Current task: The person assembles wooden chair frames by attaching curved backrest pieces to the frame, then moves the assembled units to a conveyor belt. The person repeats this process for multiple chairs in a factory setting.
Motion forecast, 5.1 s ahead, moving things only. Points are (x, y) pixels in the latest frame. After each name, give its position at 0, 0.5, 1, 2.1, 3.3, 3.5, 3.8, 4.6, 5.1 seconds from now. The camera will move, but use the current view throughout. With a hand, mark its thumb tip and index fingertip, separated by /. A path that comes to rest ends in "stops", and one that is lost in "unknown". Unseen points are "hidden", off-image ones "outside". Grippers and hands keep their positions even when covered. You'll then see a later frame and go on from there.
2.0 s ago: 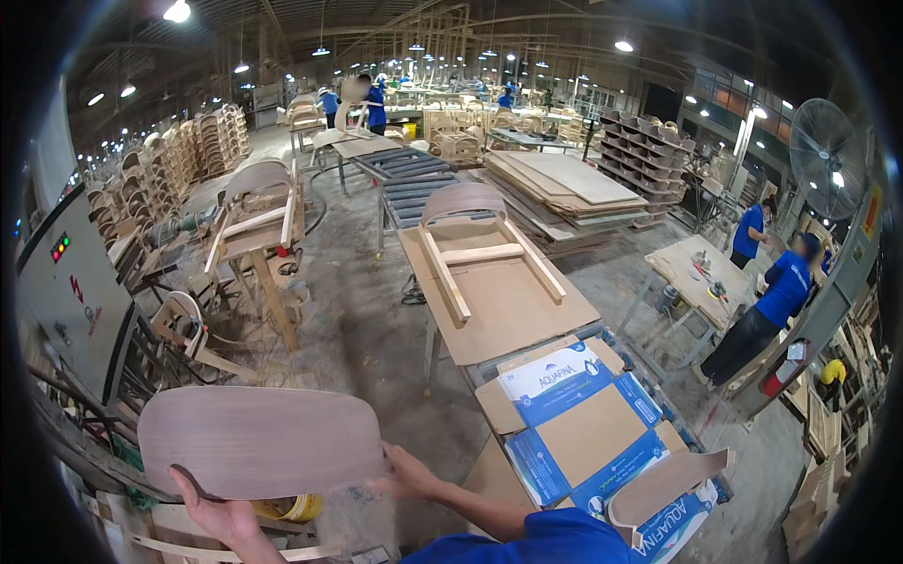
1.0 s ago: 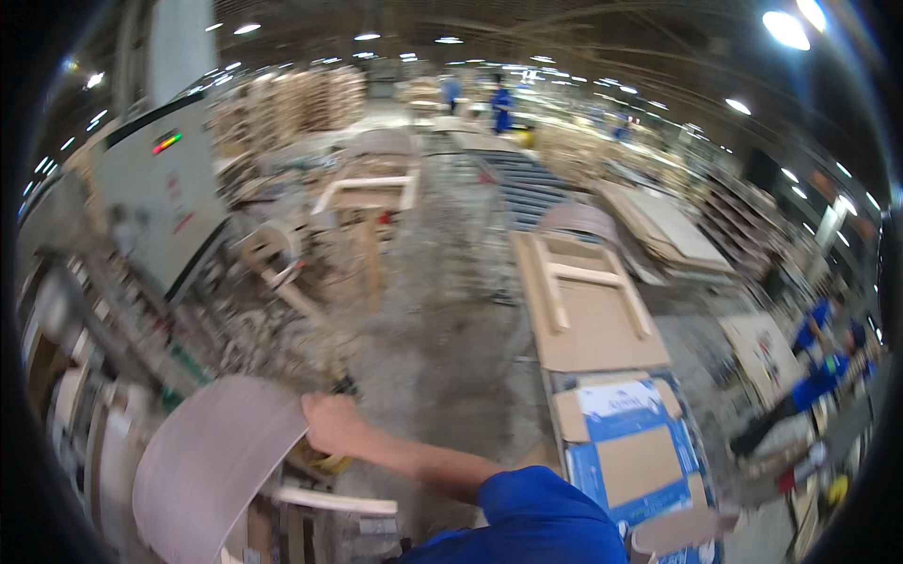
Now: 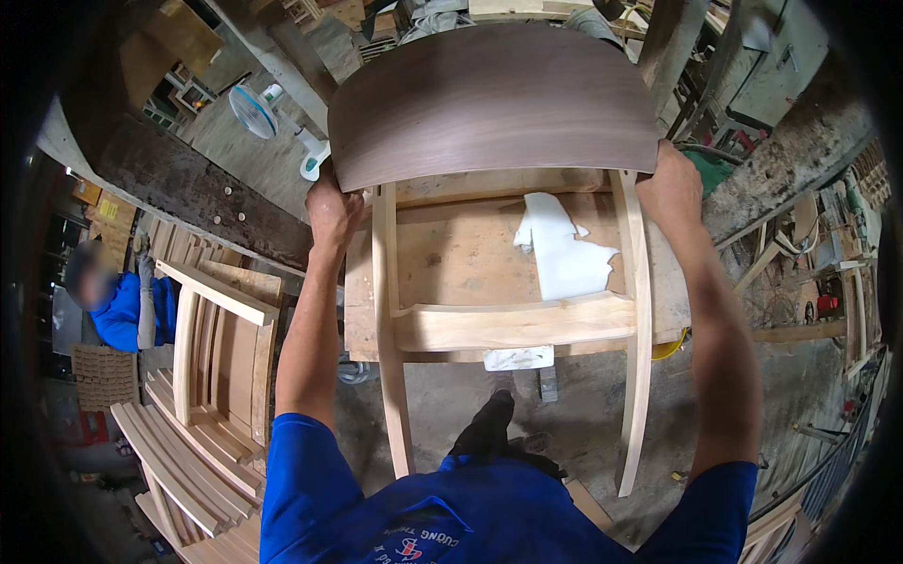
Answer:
curved dark wood backrest: (491, 102) (498, 106) (500, 117) (495, 114) (493, 112) (489, 112) (488, 120) (497, 118) (492, 42)
light wooden H-shaped chair frame: (514, 324) (514, 324) (514, 324) (514, 324) (514, 324) (514, 324) (514, 324) (514, 324) (517, 216)
left hand: (348, 181)/(340, 156) (362, 165)/(349, 152) (368, 174)/(351, 159) (365, 173)/(353, 156) (361, 176)/(352, 165) (358, 178)/(350, 163) (361, 184)/(351, 170) (382, 407)/(383, 409) (394, 378)/(421, 391)
right hand: (651, 163)/(656, 157) (648, 159)/(652, 146) (649, 171)/(651, 148) (630, 146)/(642, 141) (635, 172)/(637, 154) (637, 175)/(635, 157) (692, 26)/(696, 9) (630, 427)/(626, 431) (657, 360)/(644, 379)

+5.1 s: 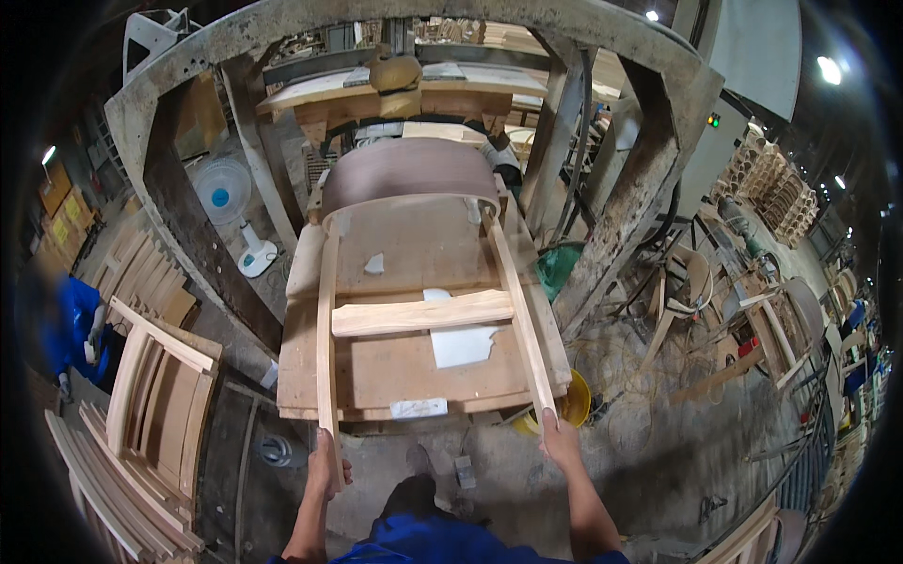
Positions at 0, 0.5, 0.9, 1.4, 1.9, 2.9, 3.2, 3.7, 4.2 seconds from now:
curved dark wood backrest: (411, 172) (400, 155) (393, 151) (396, 154) (397, 159) (400, 168) (399, 168) (404, 167) (395, 168)
light wooden H-shaped chair frame: (422, 313) (408, 275) (411, 254) stops
left hand: (318, 430)/(341, 450) (309, 375)/(328, 399) (319, 348)/(338, 372) (317, 351)/(335, 376) stops
right hand: (547, 412)/(541, 433) (526, 373)/(521, 396) (525, 347)/(522, 366) stops

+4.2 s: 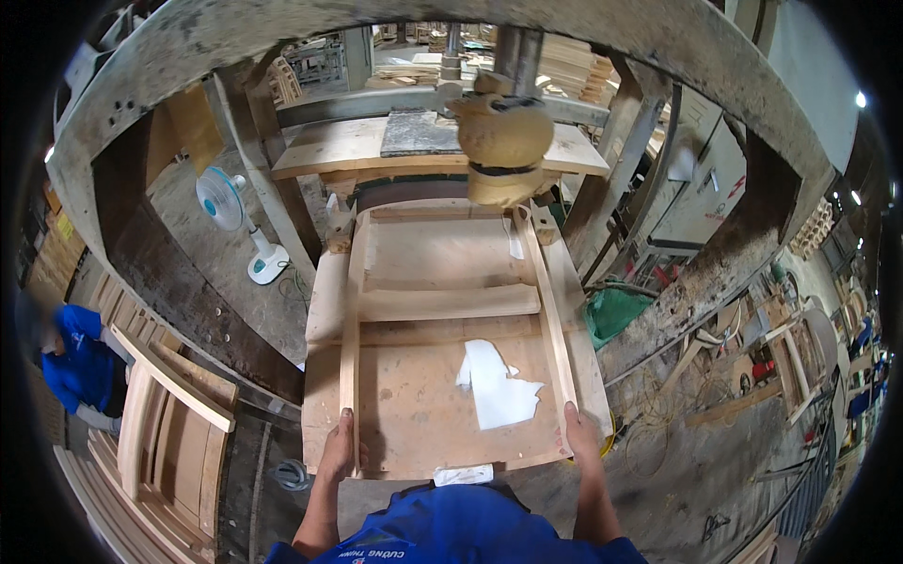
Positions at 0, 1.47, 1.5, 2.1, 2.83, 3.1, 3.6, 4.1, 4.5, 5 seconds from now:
curved dark wood backrest: (427, 192) (412, 196) (413, 196) (431, 192) (451, 198) (449, 202) (447, 249) (459, 255) (437, 255) (449, 254)
light wooden H-shaped chair frame: (449, 302) (449, 302) (451, 301) (448, 302) (448, 324) (447, 341) (444, 401) (468, 406) (439, 408) (444, 407)
left hand: (345, 410)/(360, 433) (331, 414)/(359, 435) (333, 414)/(360, 436) (329, 405)/(361, 419) (301, 433)/(320, 457) (314, 461)/(323, 479) (350, 523)/(346, 520) (385, 388)/(373, 370) (399, 381)/(395, 381) (405, 364)/(396, 354)
right hand: (568, 404)/(562, 418) (573, 412)/(555, 420) (573, 413)/(557, 420) (573, 407)/(554, 413) (592, 451)/(564, 457) (590, 473)/(565, 477) (538, 524)/(544, 515) (534, 430)/(550, 412) (464, 360)/(467, 351) (408, 319)/(413, 307)

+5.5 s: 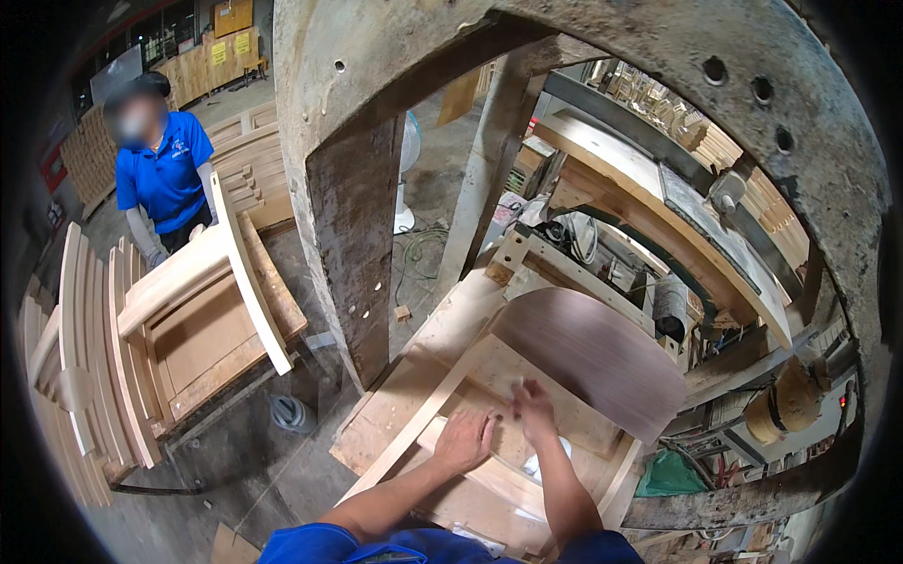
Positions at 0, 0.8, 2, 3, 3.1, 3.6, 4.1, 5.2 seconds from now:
curved dark wood backrest: (593, 357) (598, 362) (604, 363) (605, 367) (608, 370) (614, 367) (610, 362) (634, 545)
light wooden H-shaped chair frame: (501, 477) (506, 482) (528, 490) (535, 497) (539, 500) (528, 493) (534, 490) outside
left hand: (494, 424)/(491, 414) (504, 432)/(502, 421) (629, 422)/(626, 418) (620, 417)/(618, 411) (624, 450)/(624, 443) (600, 459)/(605, 450) (513, 421)/(510, 408) (496, 541)/(493, 523)
right hand: (514, 385)/(513, 387) (524, 328)/(525, 332) (571, 527)/(587, 529) (570, 524)/(583, 525) (571, 526)/(583, 527) (573, 522)/(586, 524) outside outside

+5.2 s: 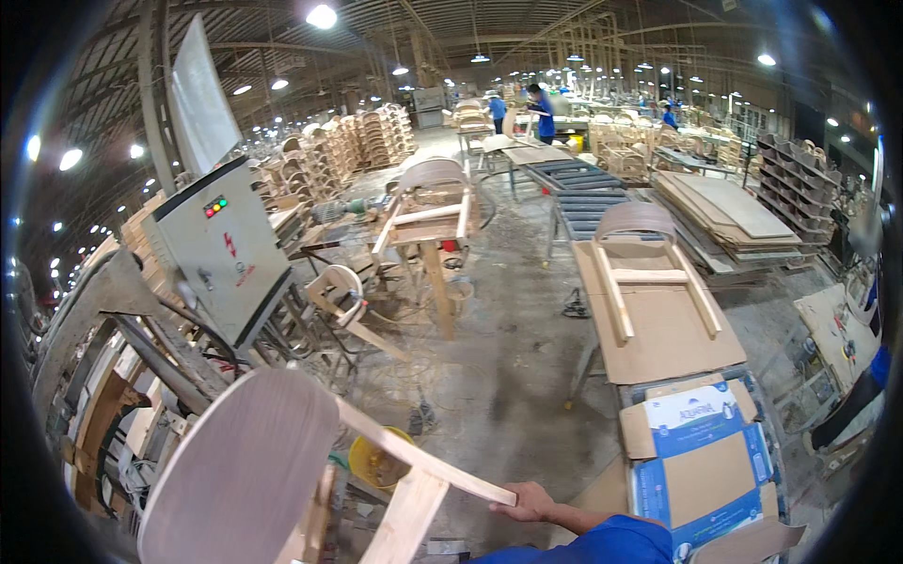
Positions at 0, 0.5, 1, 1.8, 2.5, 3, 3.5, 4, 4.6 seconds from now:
curved dark wood backrest: (243, 465) (519, 90) (742, 115) (749, 353) (710, 362) (685, 332) stops
light wooden H-shaped chair frame: (406, 519) (466, 346) (544, 228) (651, 307) (670, 308) (661, 291) stops
left hand: outside (290, 359)/(252, 337) (562, 238)/(565, 233) (666, 289)/(655, 295) (686, 313)/(680, 315) (672, 301)/(670, 298) (656, 302)/(660, 296) (616, 322)/(620, 317) (622, 324)/(625, 324)
right hand: (489, 508)/(496, 497) (581, 408)/(585, 400) (612, 384)/(604, 366) (713, 449)/(731, 441) (723, 363)/(726, 367) (700, 321)/(703, 327) (700, 329)/(703, 334) (703, 320)/(703, 323) (708, 325)/(708, 329)

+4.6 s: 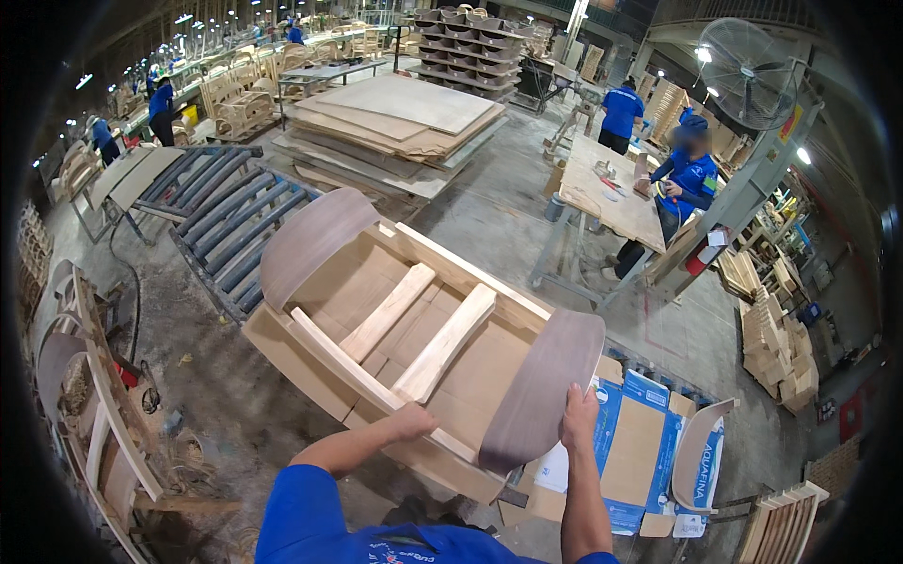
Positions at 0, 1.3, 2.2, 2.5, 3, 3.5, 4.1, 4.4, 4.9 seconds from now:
curved dark wood backrest: (543, 391) (565, 391) hidden hidden hidden hidden hidden hidden hidden
light wooden H-shaped chair frame: (446, 343) (488, 354) hidden hidden hidden hidden hidden hidden hidden
left hand: (429, 430)/(431, 424) (453, 433)/(462, 428) (581, 550)/(574, 543) outside outside unknown
right hand: (572, 385)/(569, 381) (580, 400)/(577, 408) outside outside outside unknown

